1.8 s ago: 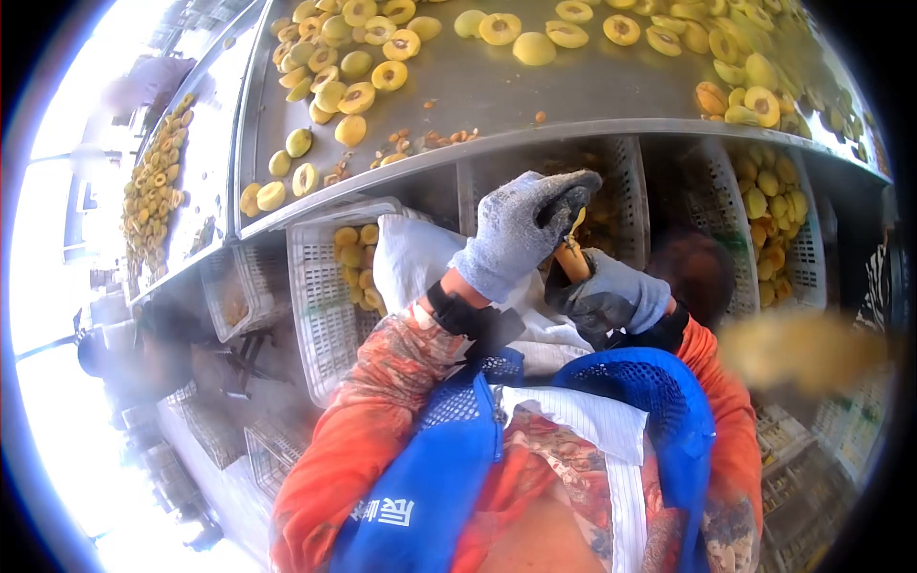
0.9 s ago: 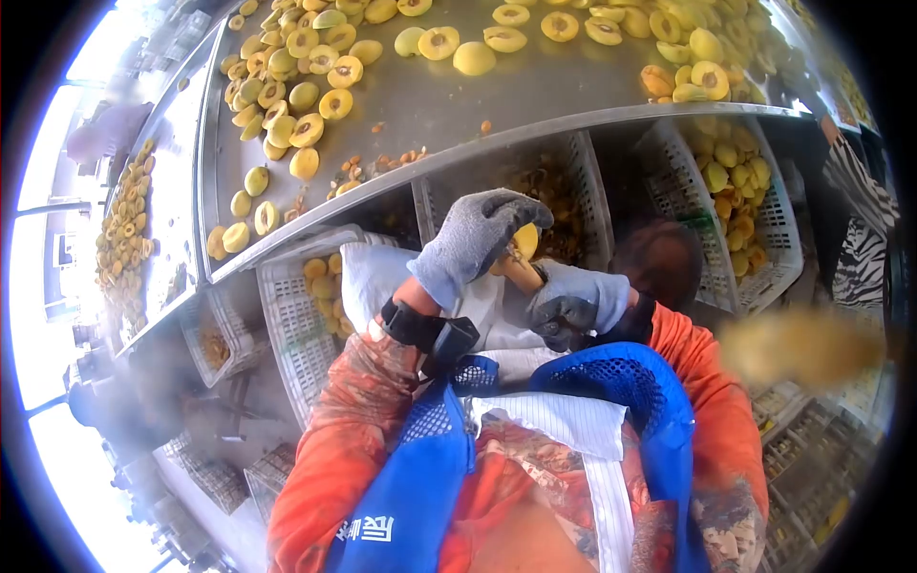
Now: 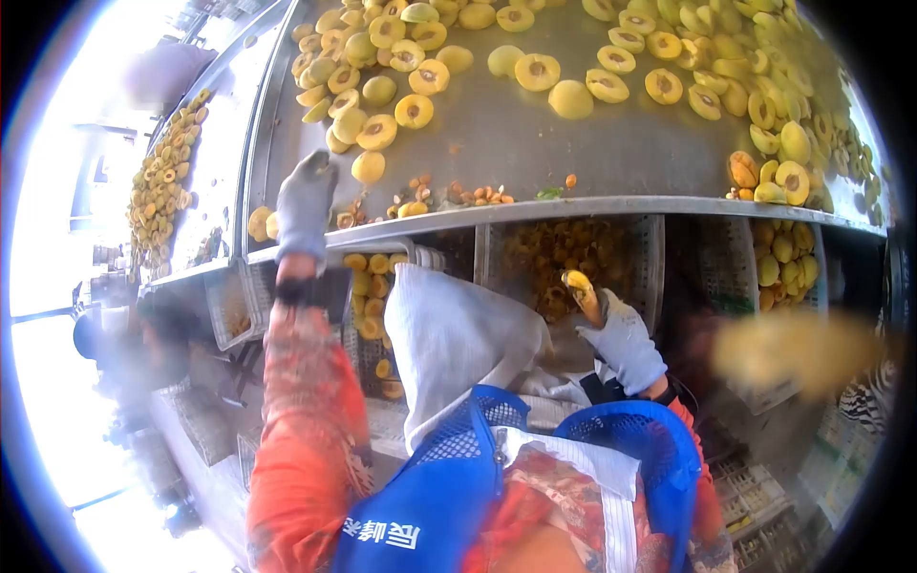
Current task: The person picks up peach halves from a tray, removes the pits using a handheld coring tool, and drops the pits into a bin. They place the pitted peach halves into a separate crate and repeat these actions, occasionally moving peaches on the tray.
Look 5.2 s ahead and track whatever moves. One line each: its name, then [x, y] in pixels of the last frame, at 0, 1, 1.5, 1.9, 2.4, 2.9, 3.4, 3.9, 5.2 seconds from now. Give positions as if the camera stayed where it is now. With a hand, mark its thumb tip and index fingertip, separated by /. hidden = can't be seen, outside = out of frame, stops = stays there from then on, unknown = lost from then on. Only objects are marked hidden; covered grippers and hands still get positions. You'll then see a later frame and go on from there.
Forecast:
wooden-handled coring tool: [585, 298] [526, 274] [532, 327] [514, 327] [583, 297] [547, 287] [518, 295] [519, 327] [522, 258]
yellow peach half: [377, 132] [501, 246] [541, 284] [521, 276] hidden hidden hidden hidden hidden
yellow peach half: [368, 166] [368, 166] [368, 166] [368, 166] [368, 166] [401, 195] [497, 264] [518, 286] hidden
yellow peach half: [414, 110] [414, 110] [414, 110] [414, 110] [414, 110] [414, 110] [414, 110] [414, 110] [498, 230]
left hand: [334, 172]/[323, 156] [491, 234]/[489, 200] [541, 251]/[553, 233] [510, 253]/[514, 218] [356, 194]/[340, 161] [424, 210]/[404, 157] [484, 224]/[512, 221] [517, 245]/[525, 229] [489, 211]/[494, 184]
right hand: [578, 323]/[592, 307] [511, 302]/[536, 271] [518, 370]/[512, 360] [516, 390]/[505, 380] [575, 319]/[589, 301] [537, 313]/[552, 282] [503, 320]/[510, 303] [517, 369]/[507, 357] [507, 283]/[522, 256]

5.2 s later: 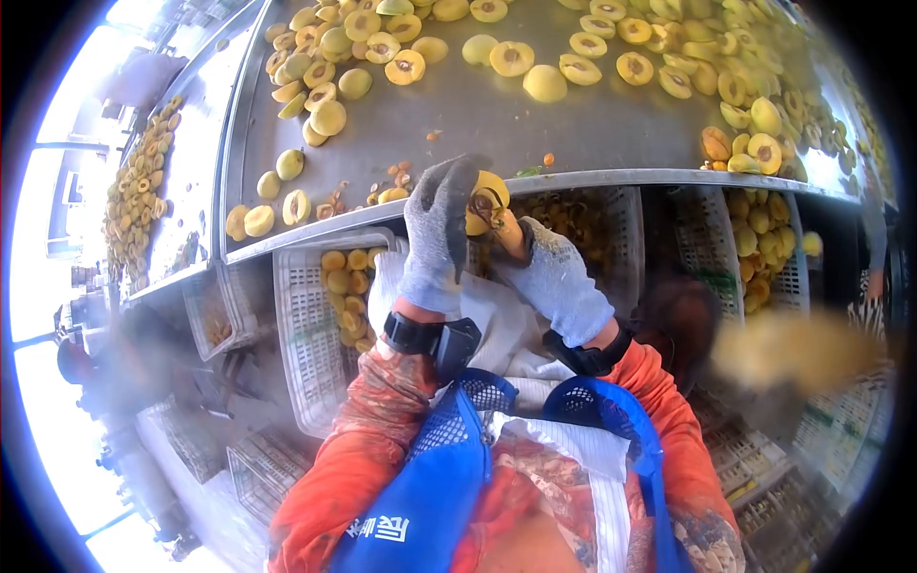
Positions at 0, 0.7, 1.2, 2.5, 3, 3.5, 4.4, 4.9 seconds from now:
wooden-handled coring tool: [507, 232] [537, 283] [546, 283] hidden [547, 278] [554, 288] [557, 305] [562, 317]
yellow peach half: [484, 201] [534, 236] [550, 230] hidden hidden hidden hidden hidden
bunch of peach halves: [350, 43] [350, 43] [350, 43] [366, 49] [516, 106] [557, 111] stops
pale orange peach half: hidden hidden hidden hidden [316, 104] [344, 107] [398, 77] [398, 77]
left hand: [474, 184]/[478, 158] [527, 211]/[531, 200] [541, 208]/[551, 195] [297, 42]/[300, 38] [489, 53]/[480, 31] [345, 131]/[338, 130] [403, 147]/[396, 123] [500, 132]/[471, 101]
right hand: [494, 257]/[507, 230] [511, 311]/[510, 307] [541, 337]/[527, 329] [528, 258]/[534, 255] [542, 290]/[546, 285] [549, 309]/[554, 304] [547, 329]/[551, 315] [556, 342]/[561, 327]

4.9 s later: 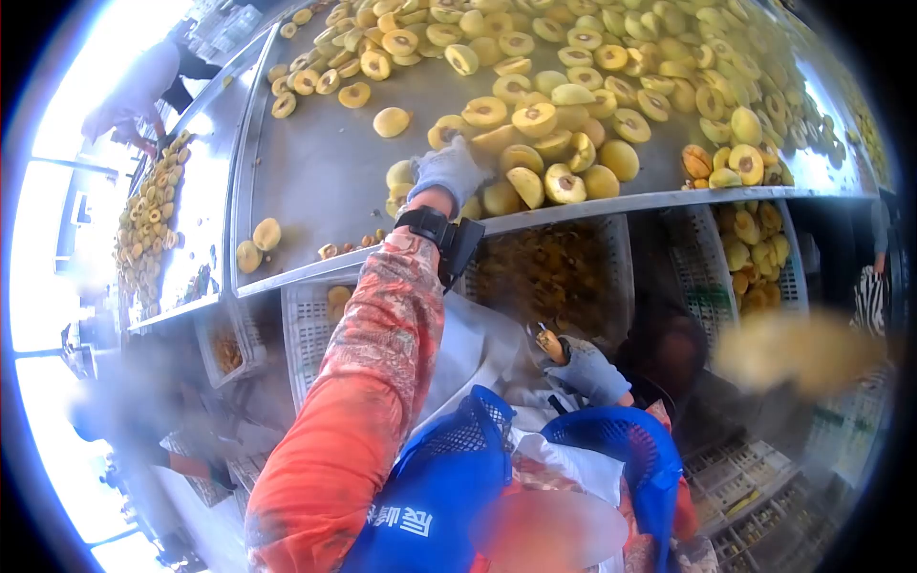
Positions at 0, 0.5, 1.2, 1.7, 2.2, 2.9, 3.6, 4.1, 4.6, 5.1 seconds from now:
wooden-handled coring tool: [550, 344] [558, 289] [504, 311] [513, 324] [514, 334] [524, 330] [522, 344] [533, 325] [544, 306] [471, 289]
yellow peach half: [502, 198] [480, 221] [496, 264] [511, 267] [513, 274] [520, 273] [527, 276] [396, 278] hidden hidden
yellow peach half: hidden [403, 205] [403, 205] [403, 205] [403, 205] [403, 205] [403, 205] [403, 205] [416, 192] [429, 266]
left hand: [484, 172]/[458, 144] [469, 216]/[473, 198] [474, 279]/[473, 250] [478, 262]/[496, 246] [484, 270]/[501, 252] [503, 277]/[511, 247] [525, 275]/[532, 254] [393, 264]/[411, 249] [425, 196]/[403, 173] [453, 262]/[435, 215]
right hand: [545, 368]/[550, 353] [537, 308]/[538, 302] [492, 329]/[507, 312] [495, 338]/[503, 325] [499, 355]/[503, 339] [503, 349]/[510, 330] [510, 383]/[503, 374] [534, 369]/[528, 367] [534, 328]/[548, 306] [461, 310]/[478, 294]

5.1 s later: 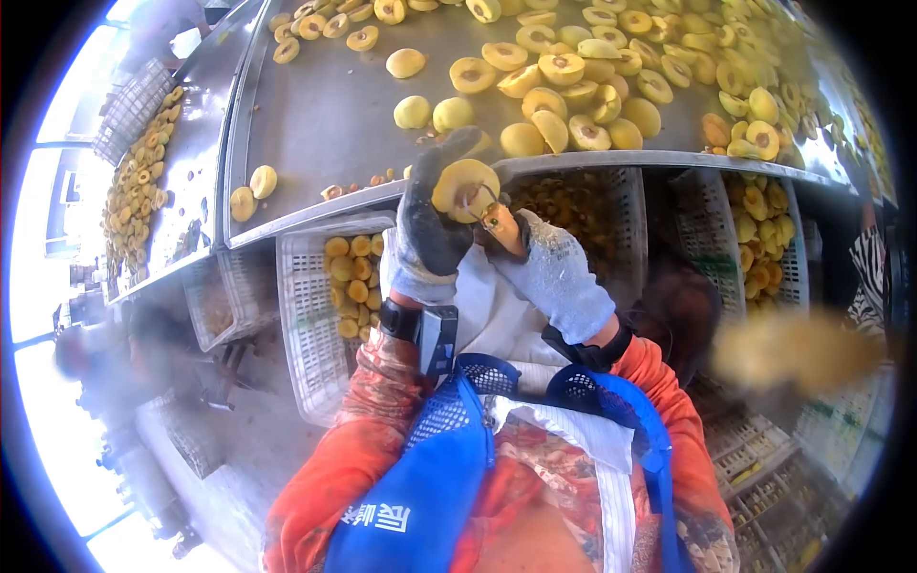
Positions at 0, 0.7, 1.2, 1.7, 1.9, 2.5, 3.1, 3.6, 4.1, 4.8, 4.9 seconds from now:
wooden-handled coring tool: [500, 225] [517, 249] [533, 258] [560, 269] [564, 280] [569, 312] [541, 296] [573, 256] [502, 200] [517, 231] [518, 237]
yellow peach half: [466, 191] [509, 209] [533, 213] hidden hidden hidden [524, 245] hidden hidden hidden hidden
pale yellow peach half: [413, 112] [413, 112] [413, 112] [413, 112] [413, 112] [413, 112] [413, 112] [413, 112] [435, 155] [508, 188] [514, 193]
left hand: [485, 193]/[470, 140] [500, 203]/[516, 159] [516, 198]/[521, 172] [566, 216]/[572, 190] [578, 217]/[587, 186] [593, 271]/[611, 260] [532, 222]/[544, 201] [408, 122]/[410, 82] [414, 121]/[441, 111] [507, 167]/[508, 143] [512, 172]/[513, 146]
right hand: [490, 247]/[507, 231] [498, 272]/[500, 262] [512, 290]/[511, 279] [532, 307]/[533, 293] [533, 323]/[529, 303] [548, 356]/[545, 351] [538, 341]/[539, 341] [566, 277]/[576, 255] [489, 225]/[504, 208] [499, 250]/[507, 230] [500, 254]/[504, 234]

